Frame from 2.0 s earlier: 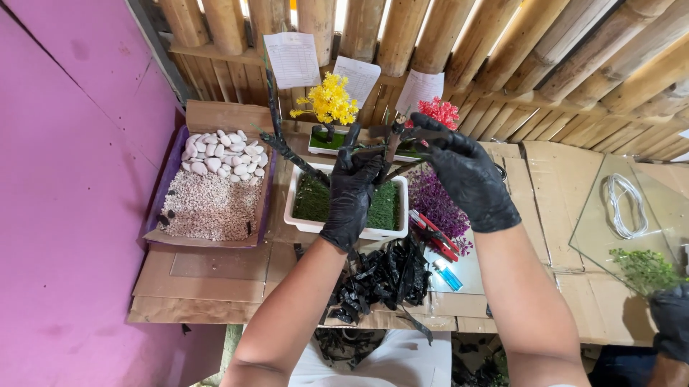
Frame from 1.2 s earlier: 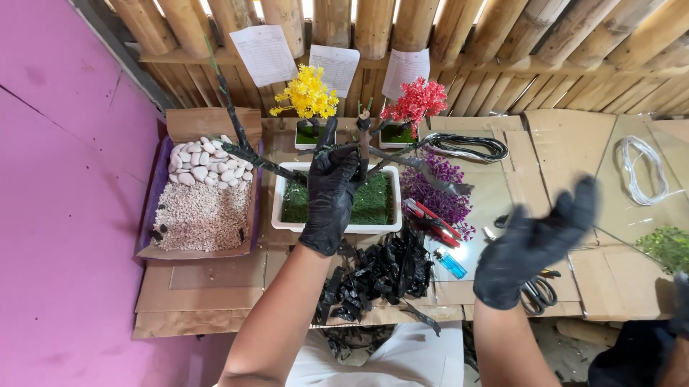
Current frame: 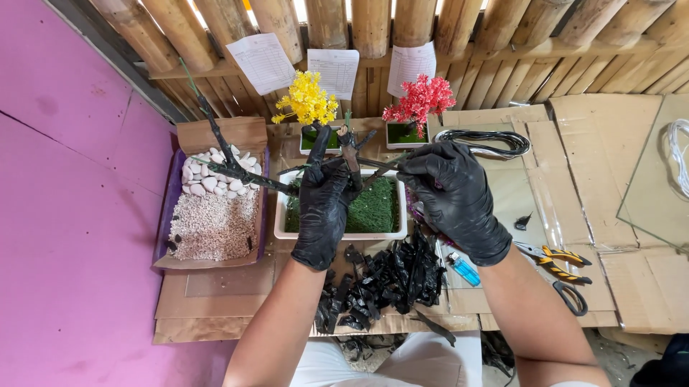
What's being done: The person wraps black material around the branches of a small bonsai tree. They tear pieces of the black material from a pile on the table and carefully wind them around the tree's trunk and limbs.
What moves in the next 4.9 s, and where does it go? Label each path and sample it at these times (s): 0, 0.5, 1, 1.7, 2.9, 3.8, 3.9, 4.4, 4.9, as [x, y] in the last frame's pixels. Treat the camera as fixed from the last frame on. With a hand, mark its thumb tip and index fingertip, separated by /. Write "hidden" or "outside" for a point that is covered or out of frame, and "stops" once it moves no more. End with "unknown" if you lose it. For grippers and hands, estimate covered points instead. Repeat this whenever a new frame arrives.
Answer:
black-wrapped bonsai tree in white pot: [339, 193] [337, 196] [331, 199] [322, 202] [334, 196] [341, 194] stops
black plastic strip: [382, 164] [368, 186] [347, 197] [329, 182] [349, 206] [343, 185] [343, 184] [378, 122] [384, 133]
left hand: [342, 167]/[346, 142] [326, 159]/[337, 145] [342, 163]/[333, 139] [331, 178]/[340, 159] [349, 144]/[350, 146] [358, 161]/[364, 155] stops
right hand: [400, 168]/[400, 170] [377, 210]/[383, 205] [343, 218]/[353, 211] [313, 206]/[317, 182] [356, 158]/[347, 155] [363, 145]/[367, 135] [355, 153]/[363, 131] [458, 97]/[473, 81] [407, 111]/[408, 98]

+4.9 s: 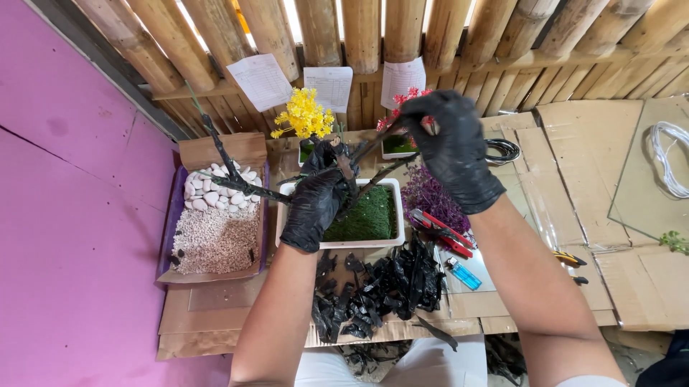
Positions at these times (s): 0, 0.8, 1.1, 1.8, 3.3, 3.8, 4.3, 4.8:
black-wrapped bonsai tree in white pot: [339, 200] [340, 198] [341, 197] [339, 198] [322, 208] [322, 212] [309, 221] [312, 217]
black plastic strip: [377, 140] [364, 162] [362, 172] [353, 184] [333, 172] [332, 172] [334, 191] [330, 188]
left hand: [354, 163]/[357, 159] [357, 159]/[357, 156] [354, 161]/[353, 159] [352, 163]/[349, 162] [338, 166]/[331, 157] [333, 170]/[327, 160] [324, 184]/[326, 178] [312, 174]/[328, 180]
right hand: [397, 118]/[397, 106] [376, 164]/[377, 161] [378, 179]/[381, 174] [364, 189]/[361, 185] [378, 202]/[369, 164] [375, 221]/[361, 189] [341, 193]/[339, 178] [337, 189]/[338, 183]

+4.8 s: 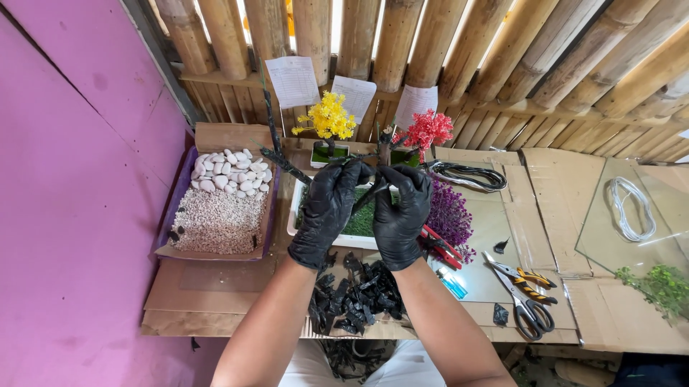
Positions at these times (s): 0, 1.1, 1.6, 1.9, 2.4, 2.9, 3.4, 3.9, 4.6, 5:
black plastic strip: [372, 175] [392, 154] [378, 148] [372, 143] [360, 140] [349, 184] [338, 185] [340, 190] [341, 189] [346, 181]
left hand: [358, 160]/[369, 168] [369, 160]/[367, 147] [379, 157]/[377, 141] [373, 149]/[373, 141] [370, 152]/[348, 130] [349, 179]/[343, 171] [338, 184]/[324, 170] [335, 194]/[331, 183] [337, 189]/[334, 183] [326, 198]/[328, 188]
right hand: [378, 176]/[383, 170] [389, 146]/[391, 139] [380, 142]/[381, 137] [374, 143]/[372, 137] [425, 141]/[428, 121] [367, 197]/[368, 179] [357, 179]/[353, 170] [352, 187]/[348, 174] [350, 189]/[349, 181] [338, 187]/[339, 180]

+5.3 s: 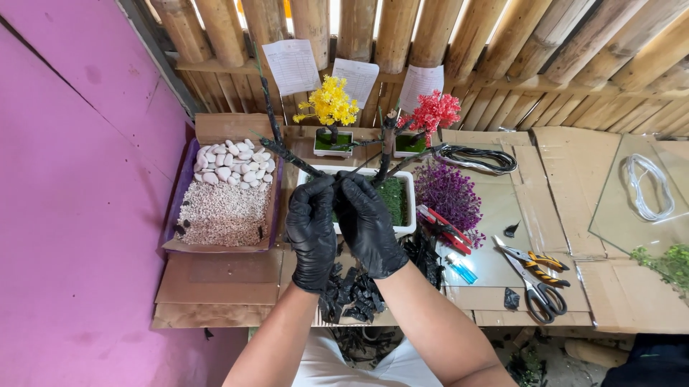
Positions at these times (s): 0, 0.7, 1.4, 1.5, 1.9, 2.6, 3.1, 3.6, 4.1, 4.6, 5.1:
black plastic strip: [356, 169] [354, 171] [353, 183] [353, 183] [350, 174] [366, 179] [374, 199] [390, 198] [385, 191] [400, 164] [400, 139]
left hand: [329, 191]/[327, 181] [323, 189]/[325, 179] [343, 179]/[352, 206] [349, 190]/[355, 199] [331, 187]/[332, 184] [353, 201]/[349, 191] [367, 212]/[364, 202] [374, 170]/[372, 159] [385, 160]/[383, 151] [380, 160]/[376, 149] [381, 163]/[375, 147]
right hand: [342, 178]/[343, 169] [356, 169]/[347, 165] [358, 170]/[337, 171] [359, 172]/[339, 173] [368, 169]/[353, 156] [355, 181]/[383, 167] [366, 176]/[379, 171] [384, 182]/[392, 175] [381, 188]/[390, 182] [412, 170]/[421, 167] [414, 135]/[423, 127]

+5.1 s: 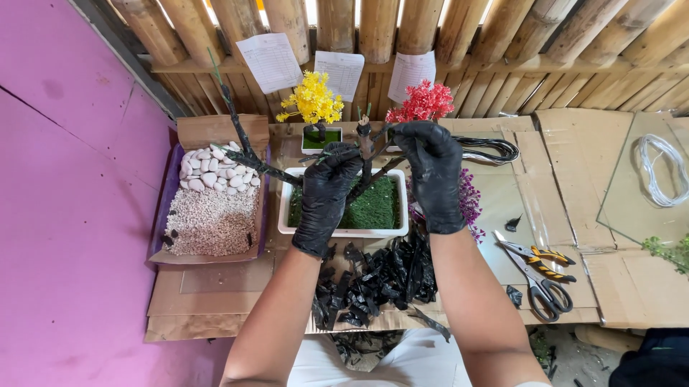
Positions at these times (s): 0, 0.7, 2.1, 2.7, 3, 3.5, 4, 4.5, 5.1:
black-wrapped bonsai tree in white pot: [342, 190] [338, 192] [334, 196] [333, 199] [326, 205] [327, 207] [327, 207] [327, 207] [333, 199]
black plastic strip: [379, 140] [355, 126] [339, 130] [343, 149] [336, 155] [347, 180] [350, 191] [355, 178] [385, 176]
left hand: [361, 165]/[355, 147] [345, 140]/[349, 136] [360, 139]/[354, 140] [343, 146]/[339, 145] [341, 156]/[330, 148] [334, 177]/[333, 176] [365, 192]/[347, 189] [333, 176]/[335, 164] [365, 157]/[359, 150]
right hand: [392, 135]/[400, 126] [355, 118]/[348, 112] [340, 99]/[335, 86] [418, 181]/[407, 176] [389, 221]/[386, 214] [351, 197]/[365, 175] [349, 170]/[363, 164] [362, 177]/[367, 177] [382, 175]/[394, 178]

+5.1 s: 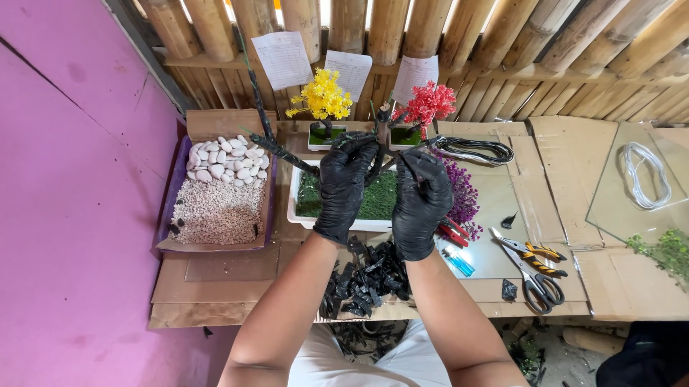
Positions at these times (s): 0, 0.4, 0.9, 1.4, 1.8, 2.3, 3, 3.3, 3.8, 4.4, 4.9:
black plastic strip: [401, 161] [398, 147] [388, 126] [367, 114] [357, 117] [361, 122] [363, 140] [359, 141] [368, 153] [373, 143] [387, 132]
left hand: [381, 144]/[375, 137] [377, 144]/[372, 135] [375, 144]/[371, 134] [385, 122]/[376, 114] [378, 115]/[375, 114] [376, 131]/[371, 127] [360, 141]/[352, 139] [363, 147]/[354, 140] [372, 162]/[362, 160] [365, 150]/[357, 138] [381, 138]/[377, 132]
right hand: [399, 159]/[411, 161] [414, 144]/[422, 142] [396, 113]/[402, 105] [365, 108]/[364, 98] [355, 123]/[344, 105] [370, 117]/[358, 104] [428, 128]/[420, 119] [408, 167]/[397, 152] [369, 151]/[378, 139] [381, 151]/[390, 149] [396, 133]/[405, 132]

